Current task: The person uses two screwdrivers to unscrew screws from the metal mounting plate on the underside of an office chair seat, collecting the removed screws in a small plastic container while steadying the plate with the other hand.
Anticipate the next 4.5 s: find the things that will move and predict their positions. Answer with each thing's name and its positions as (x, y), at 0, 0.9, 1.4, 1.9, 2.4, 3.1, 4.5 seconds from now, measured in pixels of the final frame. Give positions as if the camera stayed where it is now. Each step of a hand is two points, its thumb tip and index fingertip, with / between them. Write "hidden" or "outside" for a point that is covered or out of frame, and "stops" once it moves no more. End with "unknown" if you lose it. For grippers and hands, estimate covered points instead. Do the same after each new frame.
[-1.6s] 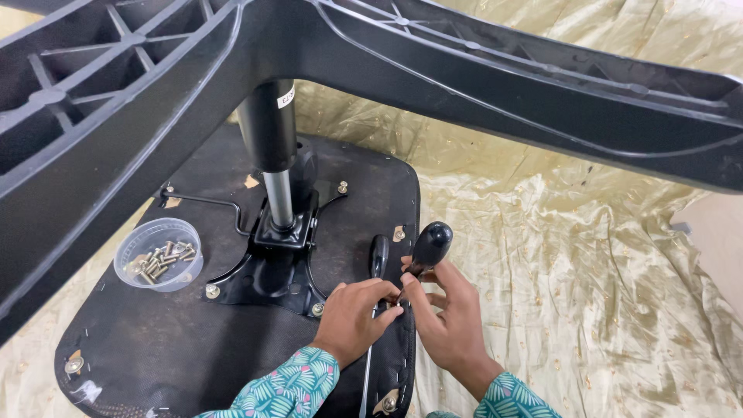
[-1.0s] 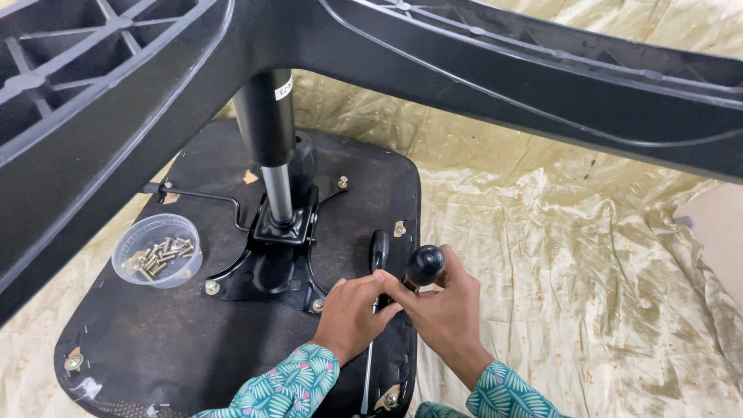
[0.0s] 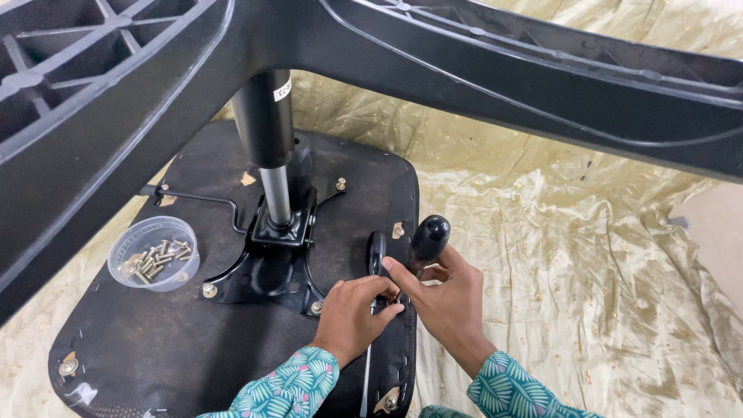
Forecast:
black-handled Phillips screwdriver: (423, 252) (397, 249) (366, 285) (348, 264) stops
black-handled flathead screwdriver: (375, 265) (354, 250) (339, 274) (360, 279) (401, 277) (451, 247) (448, 252)
left hand: (401, 310)/(391, 299) (362, 304)/(368, 253) (345, 278)/(330, 216) (371, 287)/(356, 220) (404, 300)/(386, 220) (387, 321)/(393, 294) (399, 308)/(393, 305)
right hand: (390, 261)/(403, 253) (390, 264)/(405, 288) (361, 297)/(369, 299) (369, 299)/(363, 293) (406, 256)/(388, 272) (455, 246)/(447, 242) (440, 261)/(434, 239)

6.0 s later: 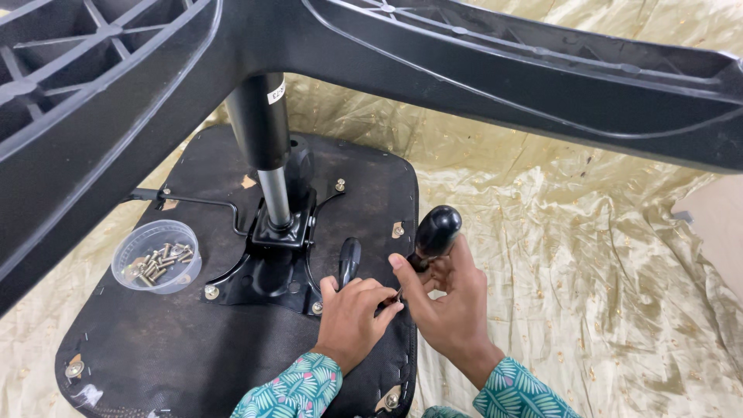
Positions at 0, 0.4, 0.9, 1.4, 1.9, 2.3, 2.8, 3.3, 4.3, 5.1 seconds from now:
black-handled flathead screwdriver: (426, 250) (427, 231) (409, 283) (422, 283) (418, 283) (418, 273) (428, 239) (450, 247) (433, 242) (414, 239)
right hand: (397, 262)/(418, 250) (401, 238)/(422, 241) (393, 298)/(412, 306) (403, 298)/(409, 302) (400, 297)/(408, 304) (403, 277)/(414, 292) (409, 247)/(405, 249) (434, 247)/(421, 249) (414, 252)/(406, 243) (395, 254)/(395, 237)

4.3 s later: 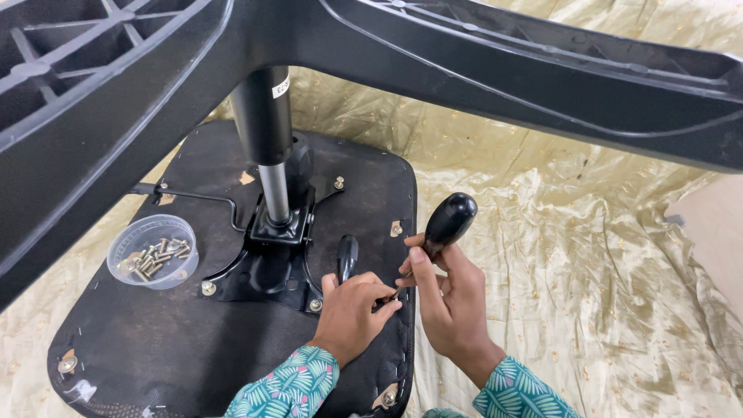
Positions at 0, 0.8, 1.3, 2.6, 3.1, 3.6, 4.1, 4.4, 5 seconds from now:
black-handled flathead screwdriver: (435, 242) (417, 238) (435, 248) (412, 268) (406, 275) (410, 276) (410, 278) (411, 284) (423, 269)
right hand: (417, 251)/(408, 242) (398, 252)/(398, 236) (401, 253)/(425, 252) (399, 287)/(410, 291) (396, 292)/(406, 295) (399, 290)/(410, 294) (398, 294)/(412, 296) (405, 301)/(414, 299) (422, 277)/(423, 280)

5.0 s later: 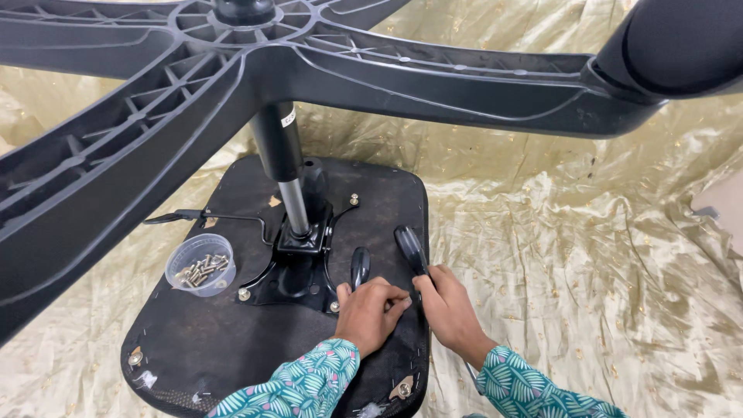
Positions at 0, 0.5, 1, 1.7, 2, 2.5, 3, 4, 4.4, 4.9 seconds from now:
black-handled flathead screwdriver: (419, 267) (453, 227) (442, 238) (433, 237) (422, 234) (423, 230) (416, 231) (417, 276) stops
right hand: (418, 273)/(421, 277) (440, 229)/(439, 230) (420, 241)/(428, 237) (419, 247)/(413, 237) (402, 248)/(410, 230) (412, 244)/(410, 229) (399, 237)/(416, 234) (408, 292)/(415, 297) stops

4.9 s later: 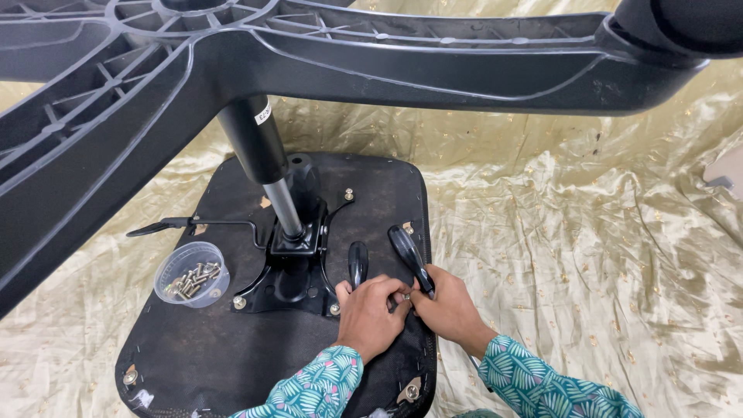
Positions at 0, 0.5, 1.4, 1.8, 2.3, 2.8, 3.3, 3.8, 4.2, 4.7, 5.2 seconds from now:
black-handled flathead screwdriver: (420, 273) (417, 271) (458, 211) (448, 223) (430, 229) (425, 236) (443, 216) (419, 273) (427, 273) (425, 258) (427, 227)
right hand: (414, 290)/(418, 291) (408, 281)/(412, 292) (446, 210)/(434, 210) (431, 229)/(427, 229) (419, 244)/(413, 228) (399, 251)/(414, 232) (401, 220)/(425, 237) (407, 291)/(425, 302) (414, 293)/(427, 303) (415, 261)/(421, 278) (406, 233)/(408, 234)

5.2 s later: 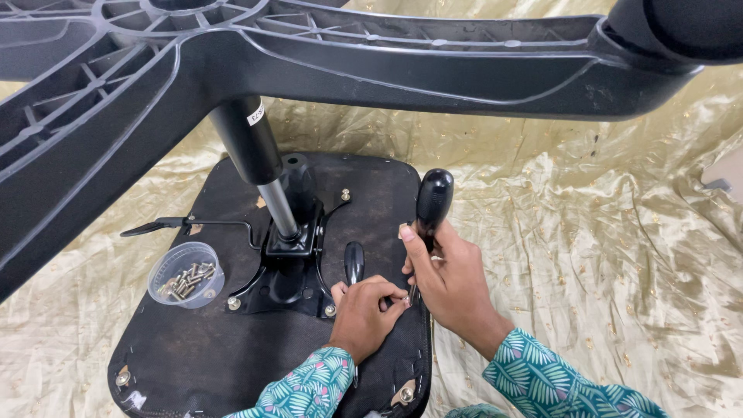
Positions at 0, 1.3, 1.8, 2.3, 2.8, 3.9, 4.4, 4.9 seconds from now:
black-handled flathead screwdriver: (426, 228) (411, 248) (429, 243) (412, 231) (430, 239) (425, 274) (424, 256) (420, 231)
right hand: (404, 233)/(406, 234) (386, 261)/(403, 250) (394, 252)/(407, 255) (400, 245)/(406, 236) (392, 241)/(419, 242) (414, 293)/(422, 297) (414, 260)/(420, 277) (405, 235)/(406, 229)

